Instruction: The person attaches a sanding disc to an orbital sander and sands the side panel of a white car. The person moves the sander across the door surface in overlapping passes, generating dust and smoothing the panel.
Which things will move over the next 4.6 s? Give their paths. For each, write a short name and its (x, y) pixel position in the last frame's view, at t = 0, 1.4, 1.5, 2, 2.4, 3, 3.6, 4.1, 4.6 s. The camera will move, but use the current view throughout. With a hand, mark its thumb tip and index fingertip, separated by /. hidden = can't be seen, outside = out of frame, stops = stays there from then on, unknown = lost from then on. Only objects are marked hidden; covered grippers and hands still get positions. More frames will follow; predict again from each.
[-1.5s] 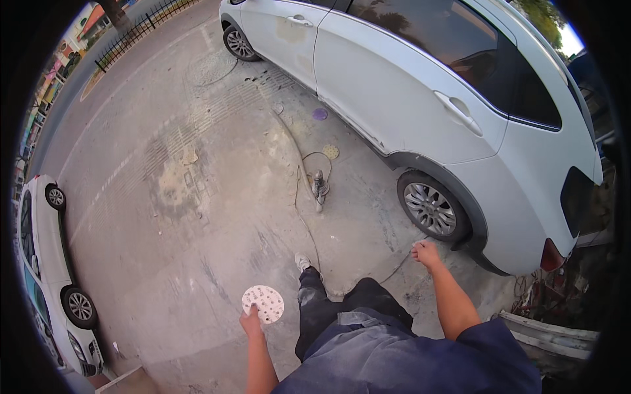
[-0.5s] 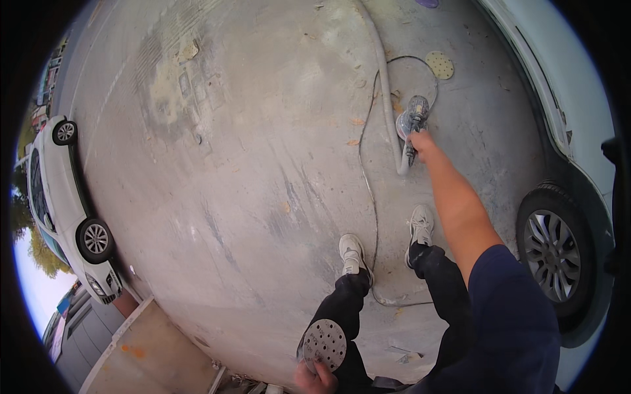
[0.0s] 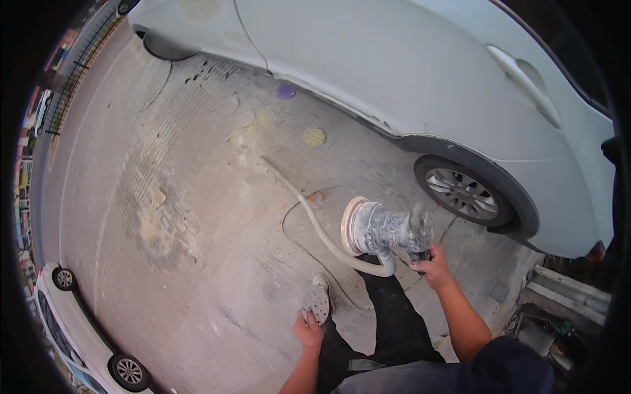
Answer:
yellow perforated sanding disc: (315, 304) (580, 347) (582, 344) hidden hidden hidden hidden hidden hidden
grey orbital sander: (389, 229) (568, 358) (571, 355) (586, 318) (597, 293) (607, 256) (611, 209) (614, 173) hidden
grey corrugated dust hose: (317, 227) (568, 349) (572, 346) (588, 312) (596, 292) (606, 253) (610, 212) hidden hidden
right hand: (413, 264)/(411, 250) (556, 360)/(560, 345) (559, 357)/(563, 342) (578, 317)/(578, 306) (590, 294)/(591, 282) (601, 257)/(599, 248) (606, 211)/(603, 204) (609, 173)/(605, 165) unknown

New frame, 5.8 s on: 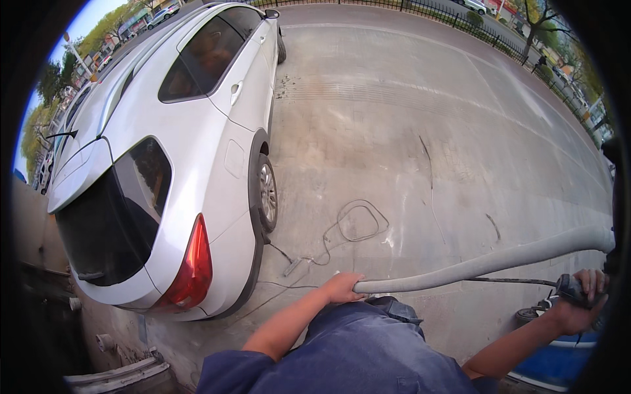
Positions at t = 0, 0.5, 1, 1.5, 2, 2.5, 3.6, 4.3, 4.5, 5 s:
yellow perforated sanding disc: hidden hidden hidden (445, 19) (349, 29) (309, 44) hidden hidden hidden hidden
grey orbital sander: (587, 286) (544, 127) (489, 59) (456, 32) (362, 31) (320, 44) (282, 68) (279, 63) (280, 66) (280, 61)
grey corrugated dust hose: (473, 268) (468, 217) (430, 120) (372, 44) (332, 54) (317, 53) (286, 68) (293, 70) (296, 75) (294, 79)
left hand: (360, 295)/(362, 283) (341, 282)/(336, 277) (364, 205)/(357, 213) (336, 108)/(328, 115) (314, 103)/(305, 108) (267, 44)/(262, 41) (280, 35)/(273, 31) (270, 33)/(268, 29) stops

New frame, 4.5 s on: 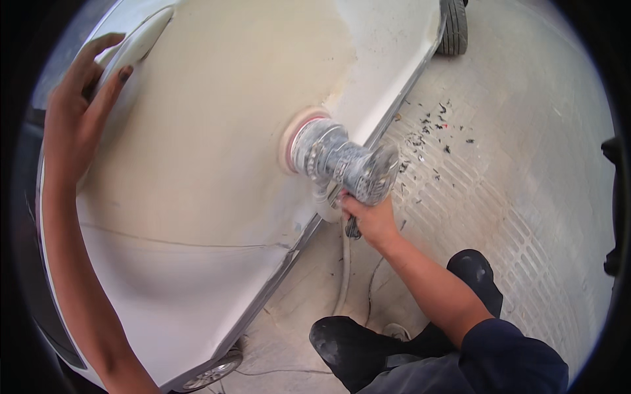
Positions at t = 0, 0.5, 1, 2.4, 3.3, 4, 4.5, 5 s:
grey orbital sander: (340, 163) (370, 131) (349, 174) (364, 151) (393, 115) (387, 137) (399, 121) (409, 109)
grey corrugated dust hose: (345, 261) (350, 250) (344, 269) (357, 255) (388, 242) (395, 249) (400, 245) (400, 238)
left hand: (127, 66)/(123, 34) (126, 75)/(123, 39) (124, 71)/(117, 36) (125, 64)/(121, 33) (117, 79)/(113, 45) (108, 82)/(106, 44) (104, 85)/(102, 44) (102, 88)/(98, 47)
right hand: (341, 198)/(343, 190) (363, 175)/(365, 168) (351, 206)/(354, 196) (362, 190)/(364, 182) (391, 151)/(393, 153) (391, 167)/(395, 167) (403, 158)/(405, 159) (410, 150)/(412, 152)

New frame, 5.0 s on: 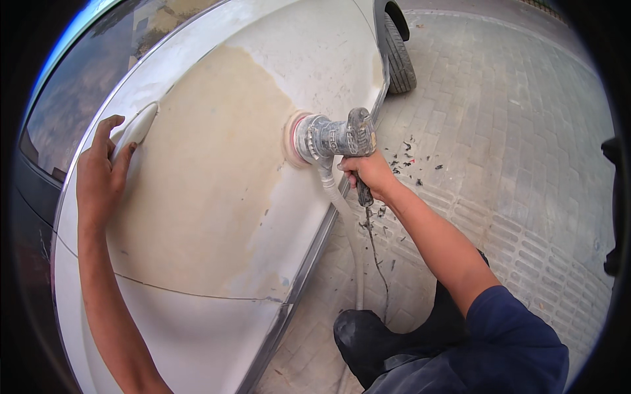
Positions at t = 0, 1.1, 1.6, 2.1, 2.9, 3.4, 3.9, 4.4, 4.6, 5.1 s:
grey orbital sander: (333, 138) (335, 151) (332, 145) (334, 141) (334, 143) (316, 184) (318, 183) (322, 185) (318, 188) (326, 167)
grey corrugated dust hose: (355, 241) (363, 245) (358, 247) (361, 245) (356, 250) (348, 269) (348, 270) (353, 271) (353, 272) (349, 258)
right hand: (343, 168)/(345, 170) (345, 178)/(347, 175) (343, 174)/(345, 174) (346, 171)/(349, 170) (341, 173)/(344, 173) (324, 214)/(327, 212) (327, 215)/(329, 212) (330, 216)/(333, 214) (330, 218)/(334, 217) (335, 199)/(338, 197)

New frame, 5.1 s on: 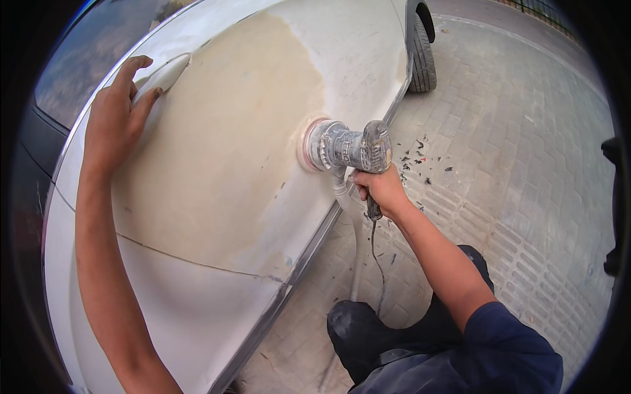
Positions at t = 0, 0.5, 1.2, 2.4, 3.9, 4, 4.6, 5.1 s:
grey orbital sander: (347, 148) (354, 122) (323, 172) (319, 213) (314, 228) (316, 213) (339, 164) (340, 164)
grey corrugated dust hose: (358, 241) (351, 230) (337, 258) (329, 283) (336, 289) (337, 284) (348, 259) (348, 257)
right hand: (352, 181)/(355, 180) (355, 152)/(358, 153) (327, 207)/(329, 203) (327, 241)/(328, 237) (326, 255)/(325, 247) (327, 245)/(327, 239) (347, 195)/(349, 192) (347, 196)/(349, 191)

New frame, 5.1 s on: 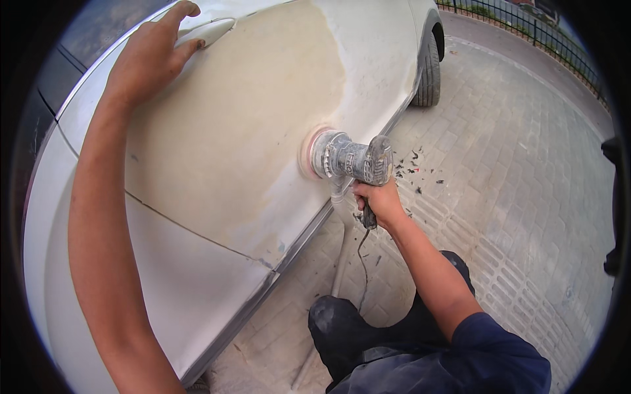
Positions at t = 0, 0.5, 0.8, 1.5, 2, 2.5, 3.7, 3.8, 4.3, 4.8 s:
grey orbital sander: (349, 158) (349, 127) (321, 162) (312, 171) (343, 135) (349, 126) (343, 143) (342, 147) (343, 146) (280, 193)
grey corrugated dust hose: (345, 248) (341, 235) (334, 248) (329, 254) (339, 236) (335, 228) (331, 240) (329, 242) (330, 243) (318, 278)
left hand: (196, 45)/(188, 17) (200, 40)/(194, 11) (201, 39)/(195, 12) (199, 37)/(196, 8) (197, 40)/(196, 12) (198, 37)/(197, 6) (201, 35)/(197, 6) (202, 35)/(198, 6) (202, 36)/(198, 9) (200, 40)/(197, 16)
right hand: (351, 188)/(353, 184) (350, 161)/(353, 161) (326, 196)/(331, 186) (324, 204)/(327, 193) (344, 175)/(347, 173) (348, 162)/(351, 162) (341, 181)/(343, 178) (339, 186)/(341, 182) (341, 184)/(343, 182) (304, 222)/(306, 207)

